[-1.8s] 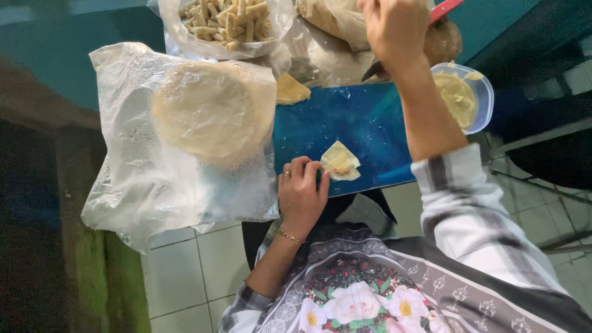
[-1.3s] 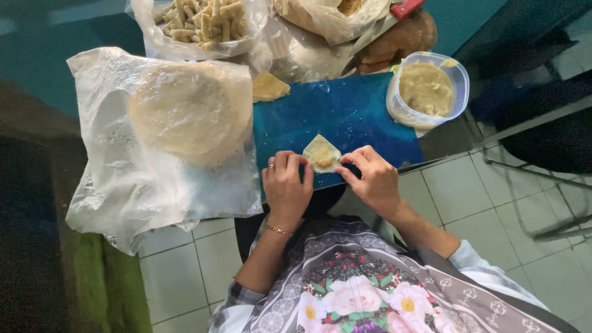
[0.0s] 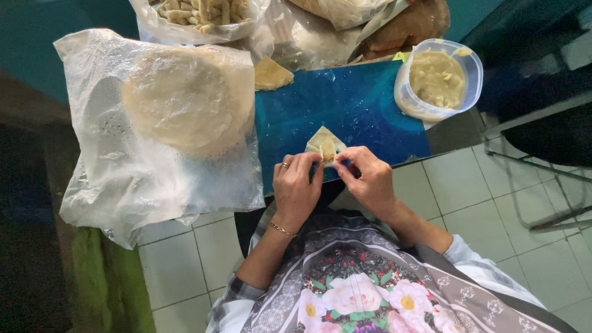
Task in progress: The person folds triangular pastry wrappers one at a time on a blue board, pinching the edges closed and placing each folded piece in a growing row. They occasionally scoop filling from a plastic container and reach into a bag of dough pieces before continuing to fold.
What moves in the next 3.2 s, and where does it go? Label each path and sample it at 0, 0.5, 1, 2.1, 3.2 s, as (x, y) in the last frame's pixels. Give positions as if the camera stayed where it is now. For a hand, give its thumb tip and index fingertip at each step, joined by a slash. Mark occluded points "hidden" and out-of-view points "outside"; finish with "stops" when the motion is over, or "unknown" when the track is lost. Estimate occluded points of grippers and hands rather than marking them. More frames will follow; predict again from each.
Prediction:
left hand: (322, 165)/(318, 160) (322, 165)/(324, 159) (318, 152)/(318, 149) (341, 181)/(340, 173) (334, 168)/(332, 164)

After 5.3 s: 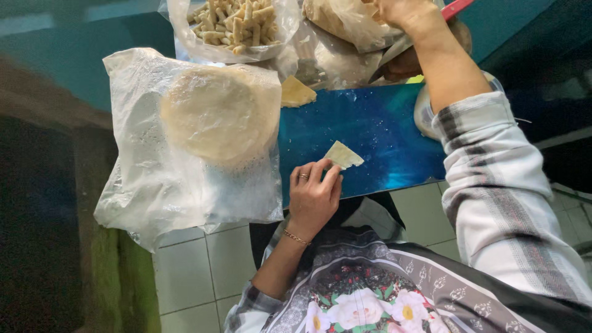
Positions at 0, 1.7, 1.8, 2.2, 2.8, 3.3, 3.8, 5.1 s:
small pale spoon: hidden hidden hidden (348, 141) (346, 150) (371, 88) hidden hidden
left hand: (339, 177)/(338, 168) (336, 176)/(333, 167) (336, 176)/(333, 167) (324, 167)/(326, 155) (327, 173)/(336, 154) (330, 172)/(336, 154) (326, 169)/(326, 157) (334, 168)/(333, 162)

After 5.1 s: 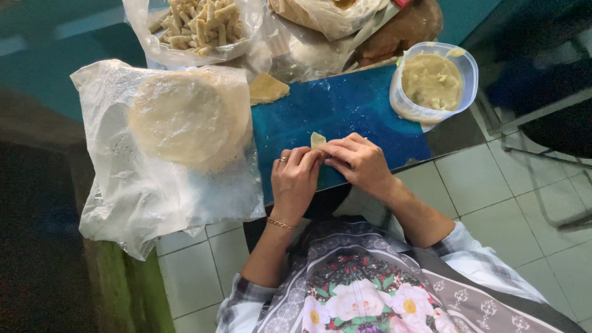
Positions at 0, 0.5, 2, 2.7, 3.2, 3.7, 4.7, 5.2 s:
triangular pastry wrapper: (318, 143) (322, 159) (330, 165) (332, 167) (328, 164) (333, 165) (333, 165) (328, 151)
left hand: (319, 159)/(317, 154) (318, 167)/(315, 168) (328, 176)/(328, 173) (332, 175)/(331, 171) (331, 176)/(330, 172) (333, 173)/(329, 172) (327, 172)/(324, 171) (314, 171)/(315, 160)
right hand: (328, 162)/(324, 148) (325, 169)/(328, 166) (335, 180)/(332, 171) (441, 115)/(447, 111) (349, 171)/(326, 159) (359, 163)/(336, 158) (344, 174)/(338, 163) (330, 159)/(321, 141)

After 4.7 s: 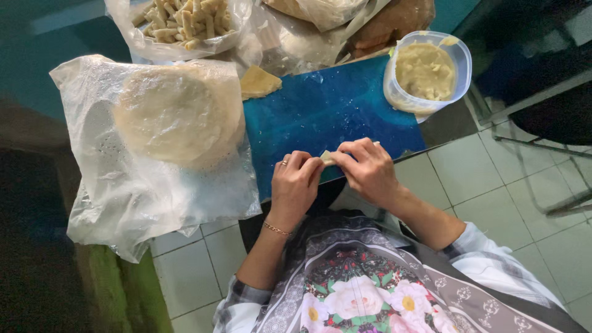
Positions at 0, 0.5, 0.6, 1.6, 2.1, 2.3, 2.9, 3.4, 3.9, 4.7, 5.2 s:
triangular pastry wrapper: (327, 159) (323, 145) (306, 101) hidden hidden hidden hidden hidden hidden hidden hidden
stack of triangular pastry wrappers: (259, 83) (259, 83) (259, 83) (278, 68) (300, 133) (300, 133) (303, 136) (305, 136) (309, 139) (302, 137) (303, 138)
triangular pastry wrapper: hidden hidden hidden hidden hidden hidden hidden hidden hidden (331, 78) (305, 89)
left hand: (322, 167)/(319, 165) (309, 166)/(310, 155) (312, 167)/(313, 156) (297, 145)/(295, 130) (292, 148)/(295, 130) (295, 153)/(293, 129) (301, 154)/(293, 128) (301, 151)/(298, 130) (307, 155)/(299, 129) (296, 150)/(285, 128) (298, 149)/(288, 127)
right hand: (339, 167)/(333, 157) (325, 153)/(316, 135) (311, 106)/(305, 95) (283, 72)/(279, 65) (307, 149)/(304, 138) (310, 155)/(306, 143) (310, 159)/(312, 142) (313, 153)/(313, 143) (321, 148)/(317, 144) (338, 74)/(340, 71) (323, 106)/(310, 99)

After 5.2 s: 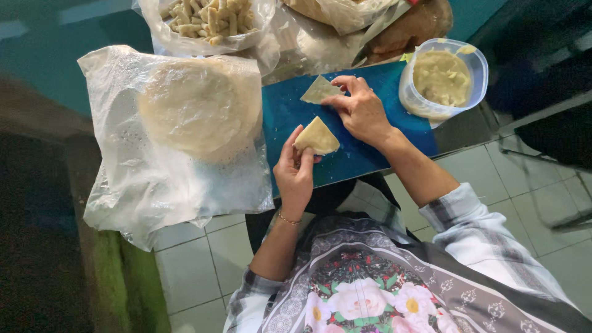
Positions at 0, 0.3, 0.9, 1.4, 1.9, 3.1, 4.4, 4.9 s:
stack of triangular pastry wrappers: (316, 138) (310, 135) (312, 143) (312, 147) (311, 149) (313, 148) (314, 142) (314, 148)
triangular pastry wrapper: hidden hidden hidden (338, 140) (331, 83) (323, 103) stops
left hand: (310, 149)/(301, 126) (309, 145)/(300, 128) (321, 152)/(309, 138) (310, 152)/(302, 140) (307, 152)/(299, 141) (310, 151)/(301, 141) (312, 152)/(309, 143) (304, 152)/(301, 145)
right hand: (336, 108)/(324, 100) (320, 154)/(324, 137) (330, 146)/(325, 146) (350, 122)/(344, 124) (346, 99)/(343, 93) (337, 116)/(328, 110) (324, 152)/(327, 143) (369, 109)/(375, 103)

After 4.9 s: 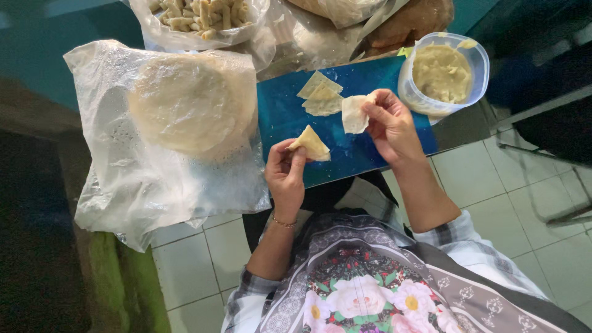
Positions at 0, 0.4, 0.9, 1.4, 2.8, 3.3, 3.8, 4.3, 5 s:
triangular pastry wrapper: (354, 113) (339, 107) (325, 113) stops
left hand: (301, 149)/(298, 142) (304, 150)/(300, 142) (308, 149)/(305, 142) (307, 148)/(306, 138) (303, 152)/(294, 146) (311, 151)/(303, 143) (317, 157)/(311, 140) (311, 157)/(310, 141) (305, 156)/(297, 149)
right hand: (367, 105)/(373, 99) (333, 110)/(339, 105) (328, 130)/(325, 122) (324, 149)/(323, 136) (335, 136)/(334, 128) (334, 139)/(332, 127) (325, 152)/(325, 144) (328, 155)/(326, 144) (350, 135)/(343, 133)

